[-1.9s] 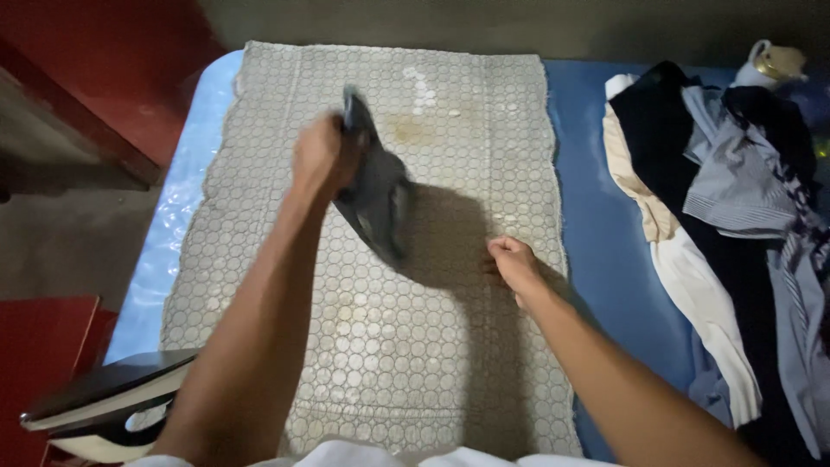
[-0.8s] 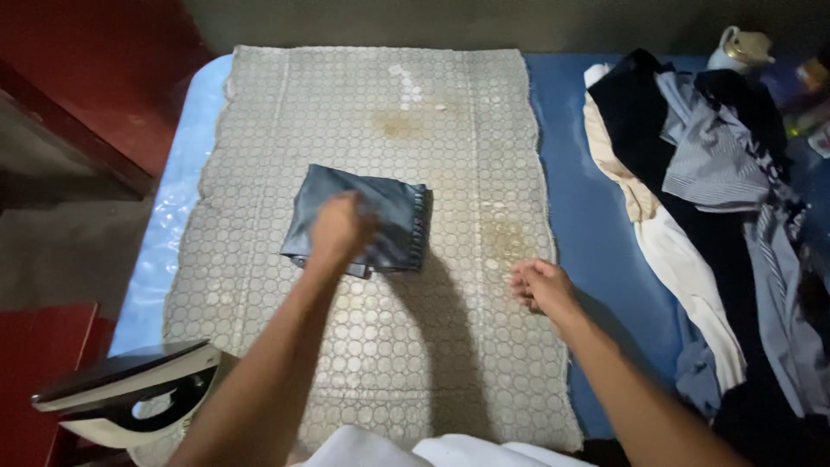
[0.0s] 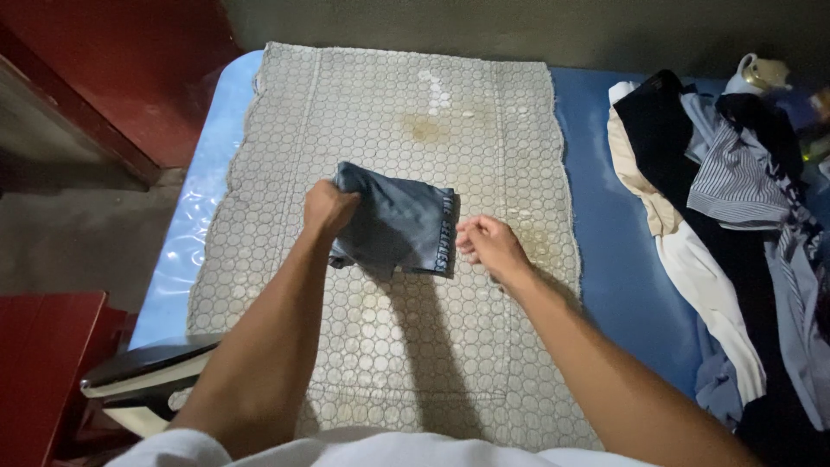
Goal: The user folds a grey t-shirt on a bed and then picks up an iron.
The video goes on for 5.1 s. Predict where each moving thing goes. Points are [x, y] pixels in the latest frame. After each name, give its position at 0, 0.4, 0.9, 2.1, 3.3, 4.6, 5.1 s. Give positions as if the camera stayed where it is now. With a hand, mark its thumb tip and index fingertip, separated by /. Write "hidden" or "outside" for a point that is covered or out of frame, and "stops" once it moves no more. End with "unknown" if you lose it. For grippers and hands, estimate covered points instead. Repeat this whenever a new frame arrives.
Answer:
grey printed t-shirt: [396, 226] [430, 227] [456, 242] [451, 240] [477, 248] [492, 245] [496, 252]
left hand: [354, 199]/[342, 205] [545, 256]/[544, 235] [351, 214]/[333, 229] [352, 209]/[338, 210] [351, 200]/[349, 176] [373, 219]/[375, 211] [359, 249]/[364, 227]
right hand: [469, 225]/[460, 231] [539, 199]/[534, 205] [564, 259]/[565, 252] [469, 225]/[489, 196] [612, 243]/[608, 225] [652, 245]/[653, 234] [656, 290]/[656, 278]

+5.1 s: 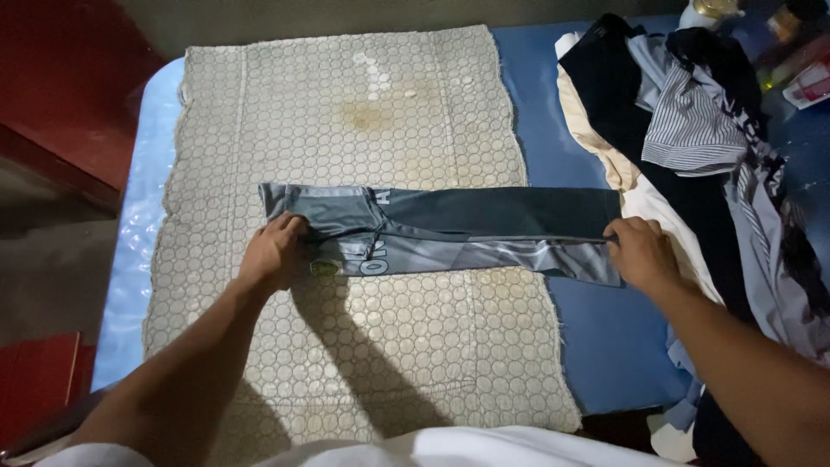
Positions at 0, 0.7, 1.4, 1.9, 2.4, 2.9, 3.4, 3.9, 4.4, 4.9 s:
grey printed t-shirt: [444, 232] [447, 231] [446, 234] [436, 234] [441, 236] [443, 235] [439, 237] [440, 237] [396, 238] [394, 238]
left hand: [303, 252]/[305, 228] [280, 251]/[266, 249] [282, 258]/[273, 267] [344, 231]/[328, 200] [288, 205]/[286, 186] [284, 191]/[279, 184] [347, 246]/[344, 212] stops
right hand: [610, 245]/[610, 233] [629, 254]/[643, 258] [627, 269]/[640, 272] [433, 234]/[439, 201] [589, 200]/[590, 178] [596, 194]/[607, 188] [596, 228]/[625, 239] [594, 205]/[610, 196] [463, 263]/[476, 240] [456, 225]/[469, 212]

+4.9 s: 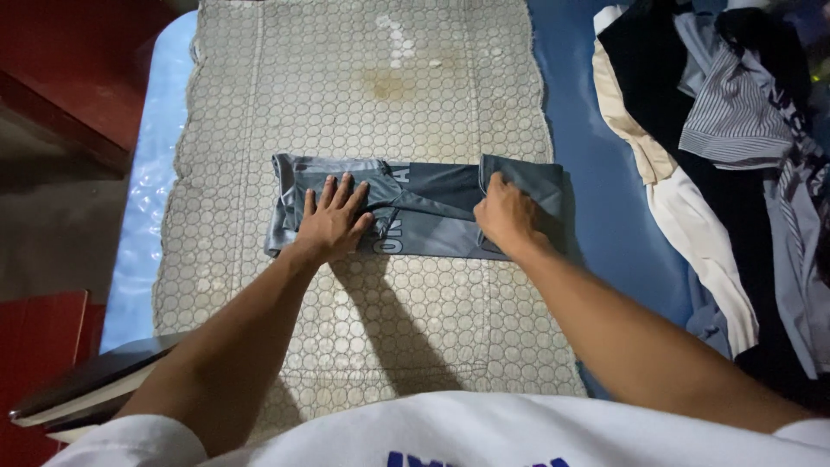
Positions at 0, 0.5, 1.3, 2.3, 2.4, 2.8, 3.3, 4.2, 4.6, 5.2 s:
left hand: [370, 216]/[362, 182] [371, 220]/[364, 185] [457, 220]/[460, 219] [483, 207]/[482, 213] [476, 216]/[475, 220] [468, 200]/[461, 199] [470, 202]/[462, 201] [482, 239]/[471, 241] [478, 242]/[470, 243] [498, 220]/[489, 180]
right hand: [483, 198]/[497, 186] [475, 209]/[478, 196] [477, 161]/[485, 153] [503, 224]/[512, 223] [503, 226]/[512, 226] [501, 256]/[500, 218] [495, 242]/[498, 232] [482, 172]/[481, 161] [487, 165]/[485, 155] [520, 186]/[528, 152]

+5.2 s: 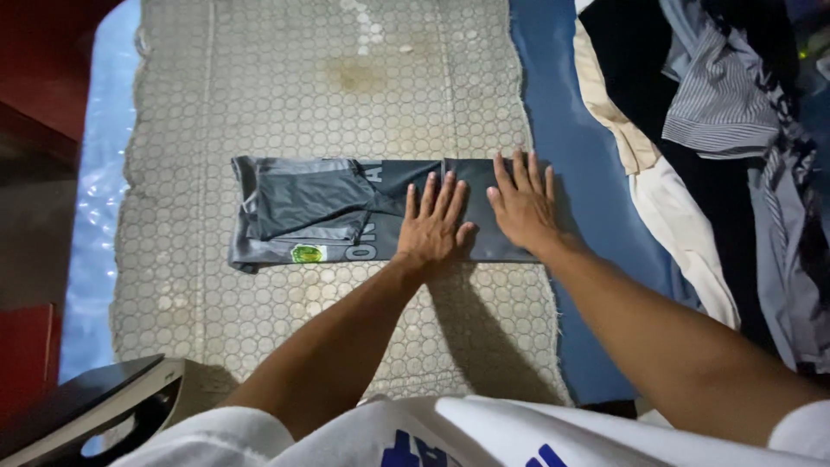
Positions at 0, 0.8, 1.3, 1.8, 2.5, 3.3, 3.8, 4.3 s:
grey printed t-shirt: [389, 210] [384, 214] [376, 210] [372, 209] [368, 207] [290, 213] [298, 220] [294, 198]
left hand: [471, 226]/[460, 184] [477, 239]/[467, 199] [489, 239]/[487, 203] [496, 249]/[500, 205] [522, 245]/[523, 233] [303, 240]/[302, 233] [234, 246]/[236, 248] [232, 237]/[219, 216]
right hand: [493, 189]/[500, 153] [516, 201]/[541, 204] [510, 181]/[514, 184] [504, 150]/[525, 146] [505, 160]/[512, 161] [300, 133]/[304, 138] [242, 165]/[250, 168] [245, 190]/[235, 162]

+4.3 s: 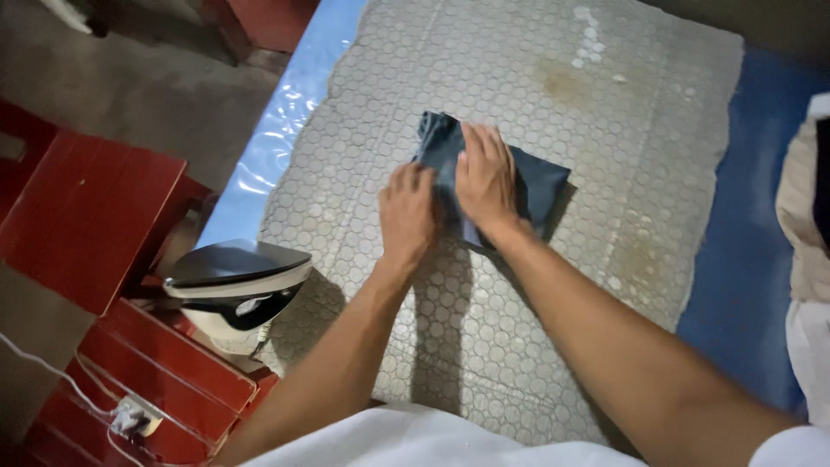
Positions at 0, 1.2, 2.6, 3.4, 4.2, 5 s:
grey printed t-shirt: [499, 185] [493, 200] [570, 214] [573, 211] [561, 202] [581, 193]
left hand: [426, 195]/[423, 171] [465, 145]/[457, 138] [488, 192]/[473, 187] [494, 201]/[485, 200] [494, 202]/[485, 199] [544, 257]/[548, 212]
right hand: [460, 158]/[464, 129] [546, 206]/[544, 204] [493, 309]/[496, 302] [608, 236]/[614, 241] [584, 114]/[599, 100] [577, 229]/[588, 197]

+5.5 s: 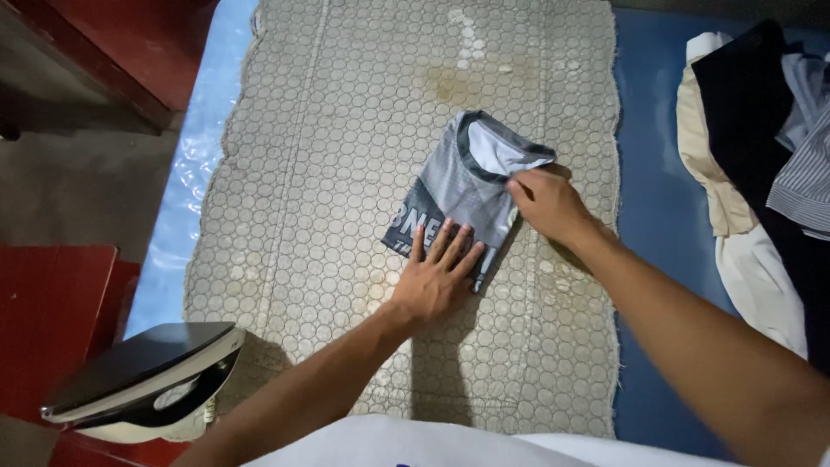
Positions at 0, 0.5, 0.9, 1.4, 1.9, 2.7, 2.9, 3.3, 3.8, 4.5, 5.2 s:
grey printed t-shirt: [467, 198] [477, 199] [472, 196] [481, 188] [499, 175] [576, 49] [580, 43] [575, 55] [570, 54] [560, 52] [562, 50]
left hand: [474, 278]/[480, 235] [420, 209]/[399, 196] [415, 226]/[399, 232] [431, 217]/[436, 227] [473, 212]/[475, 219] outside/[534, 7] [526, 3]/[574, 34] [531, 103]/[526, 108] [511, 147]/[516, 119] [507, 173]/[512, 131] [495, 110]/[511, 96]
right hand: [520, 189]/[515, 187] [541, 187]/[545, 203] [514, 161]/[523, 168] [524, 155]/[523, 161] [521, 199]/[479, 208] [613, 70]/[606, 66] [599, 62]/[587, 66] [610, 106]/[596, 120] [599, 60]/[617, 41] [546, 50]/[559, 19] [591, 94]/[606, 99]

